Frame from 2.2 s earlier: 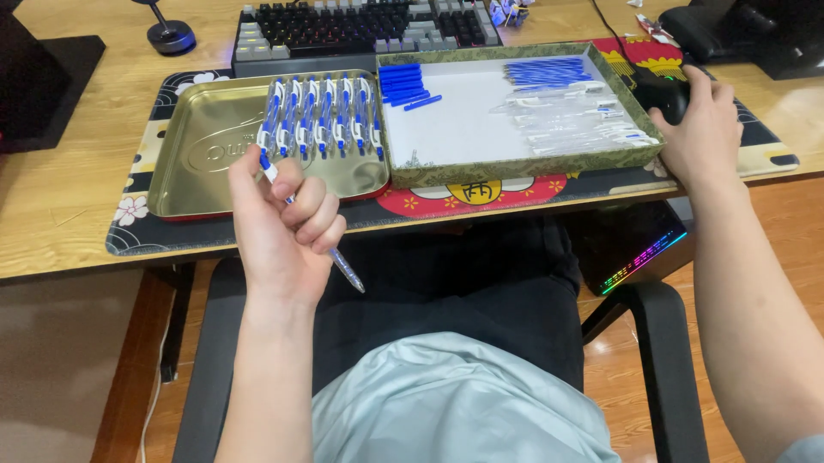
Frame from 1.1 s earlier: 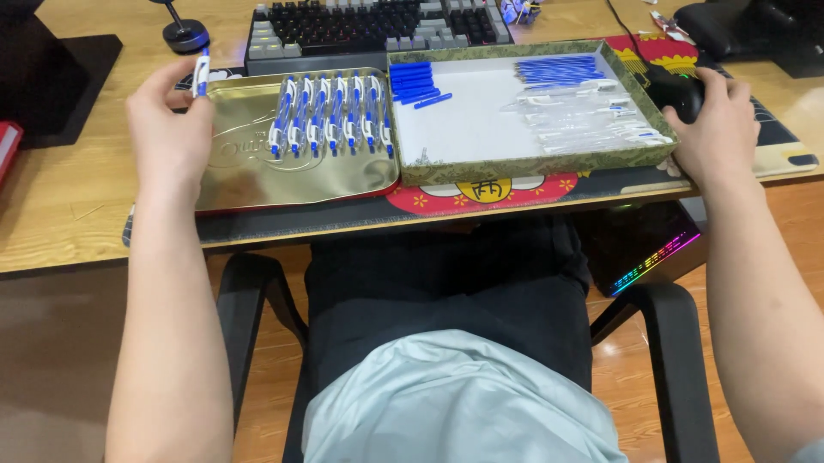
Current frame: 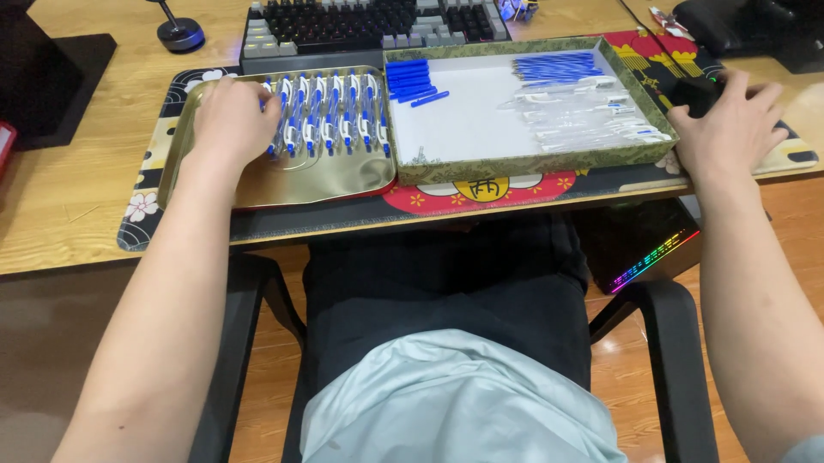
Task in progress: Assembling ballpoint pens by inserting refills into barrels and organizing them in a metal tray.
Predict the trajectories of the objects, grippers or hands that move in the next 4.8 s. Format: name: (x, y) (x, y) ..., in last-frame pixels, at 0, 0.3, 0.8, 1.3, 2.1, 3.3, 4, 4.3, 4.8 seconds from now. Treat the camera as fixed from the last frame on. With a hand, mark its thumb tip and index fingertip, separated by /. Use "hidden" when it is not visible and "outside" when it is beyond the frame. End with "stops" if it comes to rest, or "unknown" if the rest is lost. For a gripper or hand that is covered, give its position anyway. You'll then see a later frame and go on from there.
clear pen barrel with white clip: hidden hidden hidden hidden hidden (444, 123) (398, 143) (404, 148) (385, 133)
left hand: (275, 95)/(271, 100) (281, 93)/(277, 101) (279, 89)/(256, 125) (275, 83)/(265, 76) (336, 131)/(347, 112) (409, 172)/(424, 157) (371, 157)/(372, 140) (378, 164)/(375, 140) (343, 158)/(348, 131)
right hand: (684, 110)/(724, 83) (684, 109)/(725, 79) (685, 108)/(726, 80) (684, 98)/(723, 73) (579, 105)/(574, 105) (433, 151)/(430, 142) (426, 155)/(445, 166) (435, 156)/(437, 155) (452, 152)/(441, 149)

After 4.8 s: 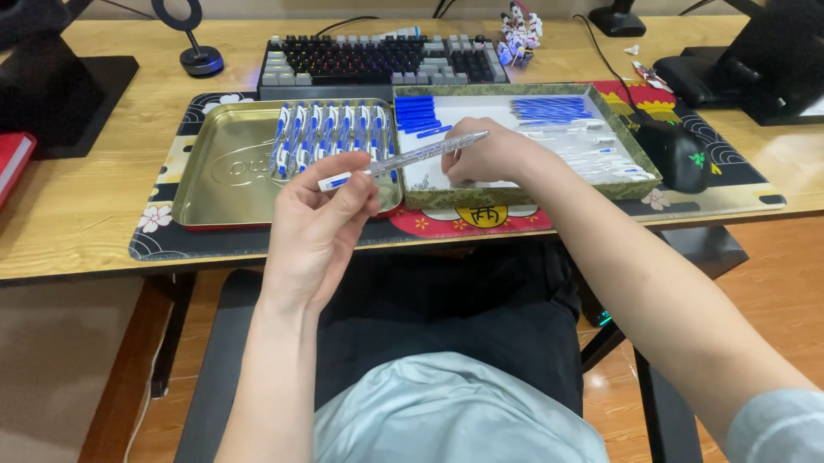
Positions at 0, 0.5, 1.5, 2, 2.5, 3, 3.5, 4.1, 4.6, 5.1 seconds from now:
clear pen barrel with white clip: (403, 159) (374, 212) (392, 215) (381, 234) (381, 237) (378, 236) (378, 240) (374, 206) (372, 222) (375, 211)
thin blue ink refill: hidden hidden hidden hidden hidden hidden (544, 113) (435, 172) (434, 187) hidden
small metal spring: (457, 154) (446, 125) (412, 159) (400, 173) hidden hidden hidden hidden hidden hidden
left hand: (365, 179)/(369, 156) (375, 175)/(372, 181) (408, 180)/(424, 178) (393, 177)/(415, 176) (390, 179)/(412, 175) (389, 179)/(411, 177) (394, 184)/(412, 185) (405, 180)/(408, 173) (423, 200)/(425, 190) (412, 194)/(413, 191)
right hand: (457, 180)/(445, 177) (456, 131)/(445, 126) (408, 152)/(410, 135) (393, 158)/(400, 148) (424, 156)/(408, 142) (536, 119)/(539, 116) (552, 113)/(550, 118) (452, 163)/(436, 164) (449, 168)/(439, 179) (429, 138)/(427, 136)

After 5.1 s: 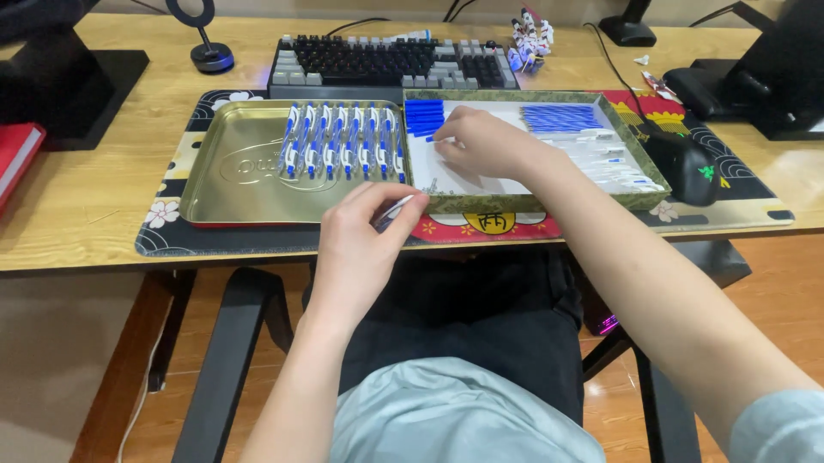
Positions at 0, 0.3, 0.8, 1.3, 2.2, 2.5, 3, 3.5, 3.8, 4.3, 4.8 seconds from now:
clear pen barrel with white clip: (385, 216) (385, 219) (390, 221) (381, 217) (380, 215) (380, 215) (384, 213) (372, 231) (355, 233) (368, 217) (371, 217)
blue pen plunger: (435, 138) (438, 138) (443, 144) (444, 144) (441, 166) (438, 160) (424, 175) hidden hidden hidden hidden
left hand: (423, 201)/(423, 197) (420, 204)/(421, 200) (422, 206)/(427, 206) (413, 199)/(417, 197) (412, 186)/(415, 175) (414, 190)/(417, 182) (412, 188)/(416, 180) (374, 171)/(398, 176) (289, 157)/(331, 218) (293, 160)/(328, 204) (293, 164)/(326, 195)
right hand: (439, 144)/(436, 141) (440, 151)/(437, 134) (449, 145)/(452, 152) (445, 148)/(435, 145) (434, 166)/(422, 165) (422, 161)/(439, 143) (408, 166)/(422, 161) (578, 93)/(558, 98) (695, 124)/(700, 123) (668, 155)/(702, 119) (672, 155)/(699, 129)

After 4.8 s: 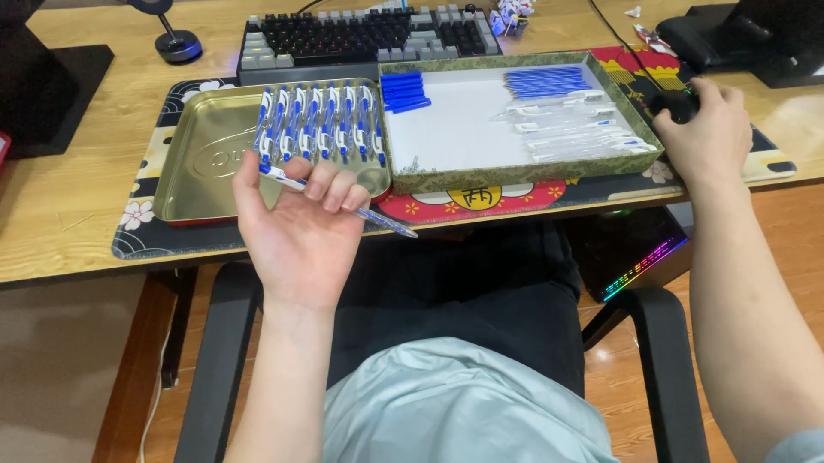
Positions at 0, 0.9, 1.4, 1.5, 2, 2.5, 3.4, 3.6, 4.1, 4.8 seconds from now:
clear pen barrel with white clip: (340, 202) (347, 207) (366, 211) (360, 208) (365, 209) (388, 220) (369, 216) (372, 218) (370, 218) (365, 214)
left hand: (250, 151)/(288, 181) (267, 147)/(293, 201) (296, 157)/(309, 198) (286, 151)/(311, 198) (275, 148)/(319, 190) (334, 154)/(364, 195) (305, 149)/(333, 198) (318, 160)/(332, 204) (290, 150)/(332, 201) (303, 154)/(327, 204)

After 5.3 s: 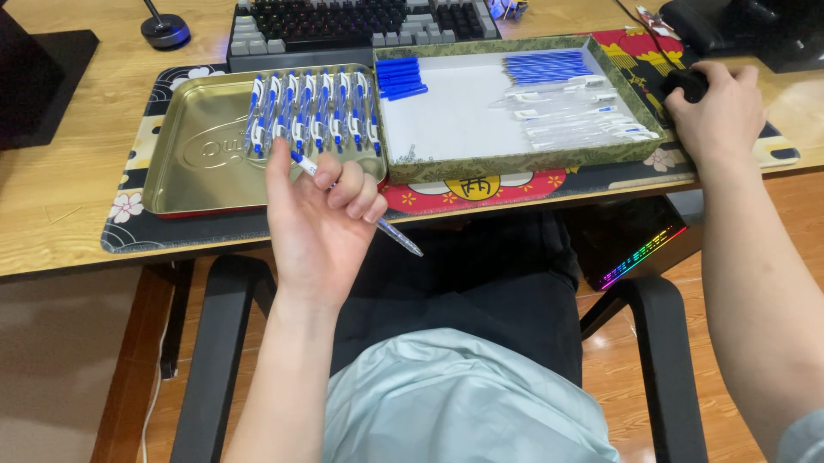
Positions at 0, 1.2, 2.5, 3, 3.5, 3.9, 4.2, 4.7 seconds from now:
clear pen barrel with white clip: (358, 205) (223, 135) (239, 120) (224, 122) stops
left hand: (279, 140)/(319, 194) (209, 144)/(211, 146) (226, 114)/(238, 151) (226, 105)/(245, 117) (257, 135)/(282, 139) (258, 137)/(280, 140) (261, 138)/(283, 142) (270, 140)/(288, 145)
right hand: (679, 90)/(696, 68) (679, 91)/(697, 69) (571, 118)/(569, 115) (583, 118)/(573, 123) (674, 100)/(699, 60) (674, 107)/(709, 75) (670, 94)/(705, 74) (583, 71)/(580, 53)

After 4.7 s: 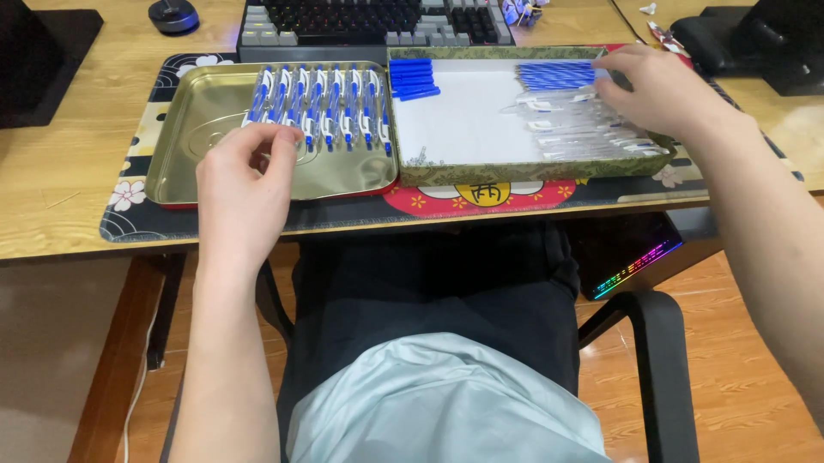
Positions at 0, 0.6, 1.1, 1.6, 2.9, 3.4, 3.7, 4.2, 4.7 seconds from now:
clear pen barrel with white clip: (556, 100) (560, 96) (397, 151) (359, 138) (339, 109) (343, 164) (363, 172) (362, 177) (372, 169)
small metal spring: hidden hidden hidden hidden (444, 88) (414, 104) (399, 127) (402, 141) (383, 148)
left hand: (286, 133)/(303, 139) (286, 134)/(307, 142) (416, 163)/(416, 132) (372, 141)/(390, 160) (337, 127)/(347, 102) (368, 138)/(381, 147) (389, 156)/(393, 172) (388, 163)/(407, 183) (385, 163)/(396, 191)
right hand: (598, 81)/(595, 63) (583, 86)/(576, 92) (432, 157)/(426, 154) (431, 136)/(425, 137) (448, 82)/(452, 102) (417, 103)/(422, 115) (408, 124)/(414, 130) (409, 138)/(415, 145) (393, 155)/(384, 149)

